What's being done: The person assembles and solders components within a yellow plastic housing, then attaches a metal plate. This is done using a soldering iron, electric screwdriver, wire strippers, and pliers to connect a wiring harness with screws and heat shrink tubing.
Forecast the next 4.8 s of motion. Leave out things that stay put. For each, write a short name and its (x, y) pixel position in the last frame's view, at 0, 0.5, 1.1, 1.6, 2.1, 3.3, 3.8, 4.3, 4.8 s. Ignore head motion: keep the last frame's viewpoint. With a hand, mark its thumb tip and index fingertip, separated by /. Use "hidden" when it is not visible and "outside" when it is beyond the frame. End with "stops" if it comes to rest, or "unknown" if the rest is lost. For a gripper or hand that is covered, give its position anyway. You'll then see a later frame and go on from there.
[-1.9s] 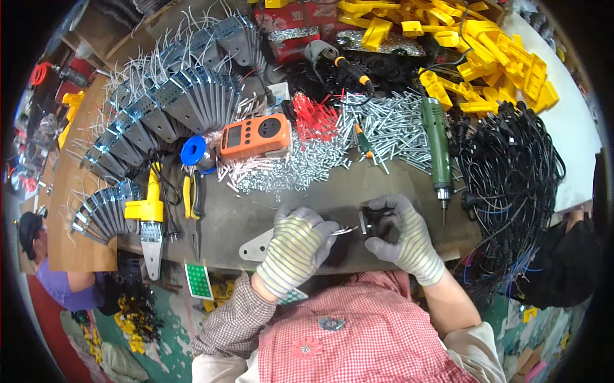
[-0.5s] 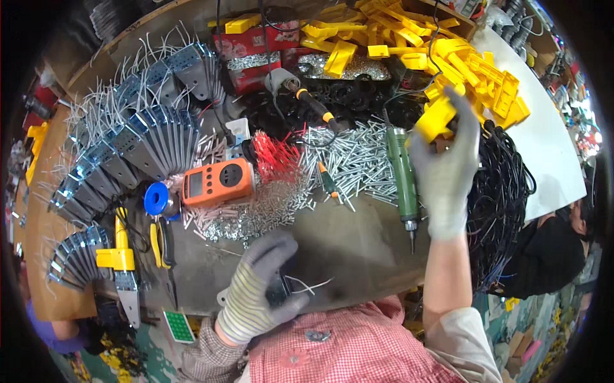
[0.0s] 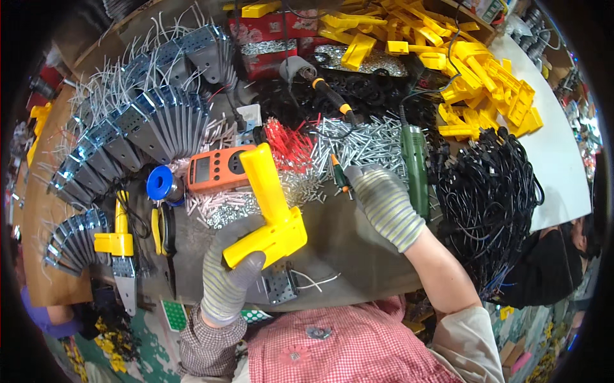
yellow plastic housing: (274, 222) (298, 236) (298, 237) (301, 239) (289, 224) (317, 266) (312, 261) (312, 265) (310, 266)
long silver screw: hidden (335, 219) (328, 230) hidden hidden hidden hidden hidden hidden
long silver screw: hidden (357, 204) (348, 216) (322, 223) (298, 229) hidden hidden hidden hidden
green electric screwdriver: (415, 172) (415, 172) (415, 172) (415, 172) (415, 172) (415, 172) (415, 172) (412, 164) (408, 228)
left hand: (262, 256)/(255, 224) (281, 273)/(272, 233) (287, 274)/(279, 238) (292, 273)/(281, 242) (289, 265)/(272, 229) (300, 298)/(293, 240) (302, 296)/(292, 229) (306, 296)/(303, 228) (305, 297)/(305, 229)
right hand: (360, 189)/(355, 175) (346, 218)/(363, 174) (333, 234)/(350, 200) (332, 220)/(347, 197) (306, 234)/(304, 216) (354, 273)/(336, 260) (335, 277)/(331, 260) (413, 189)/(434, 160) (450, 206)/(430, 194)

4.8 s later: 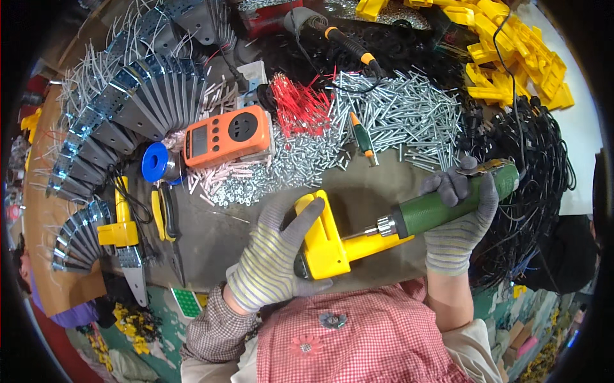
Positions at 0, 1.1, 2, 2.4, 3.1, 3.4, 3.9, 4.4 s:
metal heating plate with white wires: (286, 268) (280, 268) (278, 272) (279, 271) (278, 269) (274, 266) (274, 266) (273, 259)
green electric screwdriver: (446, 203) (439, 211) (437, 211) (437, 211) (439, 213) (466, 232) (450, 242) (446, 239)
left hand: (325, 281)/(324, 204) (272, 236)/(269, 231) (302, 266)/(299, 246) (297, 265)/(296, 251) (298, 264)/(300, 251) (257, 223)/(252, 217) (265, 239)/(262, 234) (301, 282)/(298, 279)
right hand: (493, 180)/(472, 163) (489, 189)/(472, 172) (491, 187)/(471, 175) (491, 192)/(472, 183) (492, 192)/(474, 179) (523, 221)/(508, 201) (505, 228)/(488, 211) (499, 220)/(481, 212)

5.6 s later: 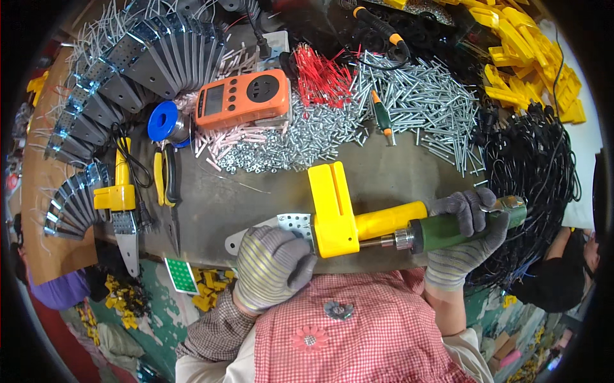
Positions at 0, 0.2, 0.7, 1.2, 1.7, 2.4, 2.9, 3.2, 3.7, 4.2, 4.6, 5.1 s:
metal heating plate with white wires: (280, 232) (278, 232) (277, 231) (275, 234) (291, 239) (283, 248) (261, 253) (228, 245) stops
yellow plastic housing: (342, 223) (342, 223) (342, 223) (342, 223) (342, 223) (350, 232) (337, 262) (326, 270) stops
green electric screwdriver: (457, 228) (456, 229) (456, 228) (511, 183) (464, 121) stops
black power cord: hidden hidden hidden hidden hidden hidden (439, 151) (432, 162) (437, 154) stops
pale pink insulating sleeve: hidden hidden hidden hidden hidden hidden hidden hidden hidden hidden (340, 233) (324, 236)
left hand: (312, 259)/(306, 251) (310, 261)/(308, 248) (310, 259)/(311, 249) (300, 262)/(302, 256) (305, 265)/(308, 260) (281, 257)/(278, 205) (263, 256)/(261, 244) (207, 176)/(207, 166) (221, 178)/(222, 169) (338, 241)/(330, 233) (329, 238)/(324, 227) (334, 245)/(333, 229)
right hand: (509, 215)/(495, 203) (509, 217)/(494, 205) (509, 217)/(496, 206) (532, 174)/(511, 139) (551, 132)/(556, 127) unknown

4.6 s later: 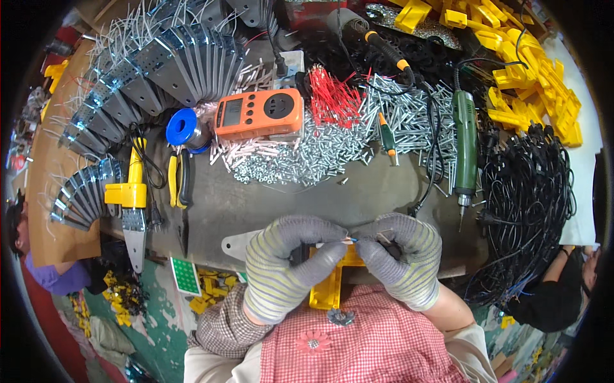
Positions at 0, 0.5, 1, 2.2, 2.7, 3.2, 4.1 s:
pale pink insulating sleeve: (343, 242) (329, 244) hidden hidden (363, 253) (366, 273) hidden
pale pink insulating sleeve: hidden hidden hidden hidden hidden (273, 182) (318, 244)
left hand: (333, 246)/(329, 236) (338, 253)/(337, 238) (341, 263)/(338, 250) (352, 269)/(355, 253) (228, 193)/(237, 165) (267, 209)/(267, 203) (328, 255)/(328, 240)
right hand: (359, 249)/(363, 240) (366, 246)/(366, 242) (357, 260)/(361, 250) (368, 269)/(372, 234) (373, 260)/(376, 242) (372, 254)/(369, 244) (351, 258)/(355, 246)

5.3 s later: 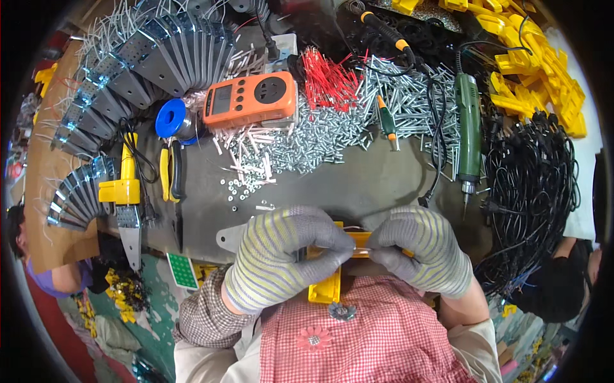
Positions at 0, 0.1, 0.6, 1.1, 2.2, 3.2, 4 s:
black power cord: (439, 161) (447, 162) (435, 163) (434, 159) (443, 136) (431, 141) (422, 158)
pale pink insulating sleeve: hidden hidden hidden hidden (421, 185) (421, 205) hidden
pale pink insulating sleeve: (361, 251) (360, 250) (359, 247) (354, 255) (400, 190) hidden hidden
red-wired indicator light: hidden hidden hidden hidden (332, 68) (335, 201) (291, 252)
left hand: (346, 259)/(345, 250) (343, 257)/(343, 248) (343, 252)/(330, 242) (326, 273)/(328, 260) (320, 101)/(319, 99) (323, 206)/(326, 178) (301, 255)/(289, 249)
right hand: (379, 251)/(370, 233) (374, 251)/(371, 237) (372, 250)/(367, 229) (357, 239)/(356, 227) (402, 200)/(398, 190) (366, 202)/(366, 196) (362, 248)/(363, 241)

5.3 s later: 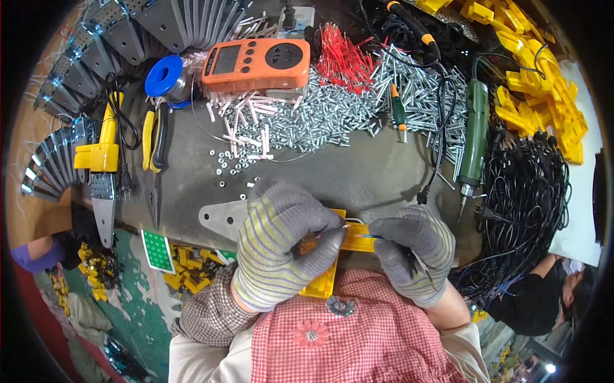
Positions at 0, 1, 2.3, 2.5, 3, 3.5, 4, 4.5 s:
pale pink insulating sleeve: (420, 262) hidden hidden hidden (398, 278) (398, 278) (398, 278) hidden
red-wired indicator light: (321, 236) (314, 246) hidden hidden (338, 256) (350, 256) hidden hidden
left hand: (333, 237)/(331, 228) (336, 245)/(335, 240) (301, 260)/(300, 241) (305, 265)/(308, 256) (342, 233)/(340, 221) (348, 232)/(349, 218) (349, 233)/(348, 222) (346, 233)/(344, 223)
right hand: (370, 245)/(376, 224) (370, 238)/(371, 227) (356, 242)/(362, 236) (372, 250)/(377, 233) (366, 227)/(371, 214) (368, 223)/(371, 211) (426, 229)/(428, 227) (376, 243)/(380, 230)

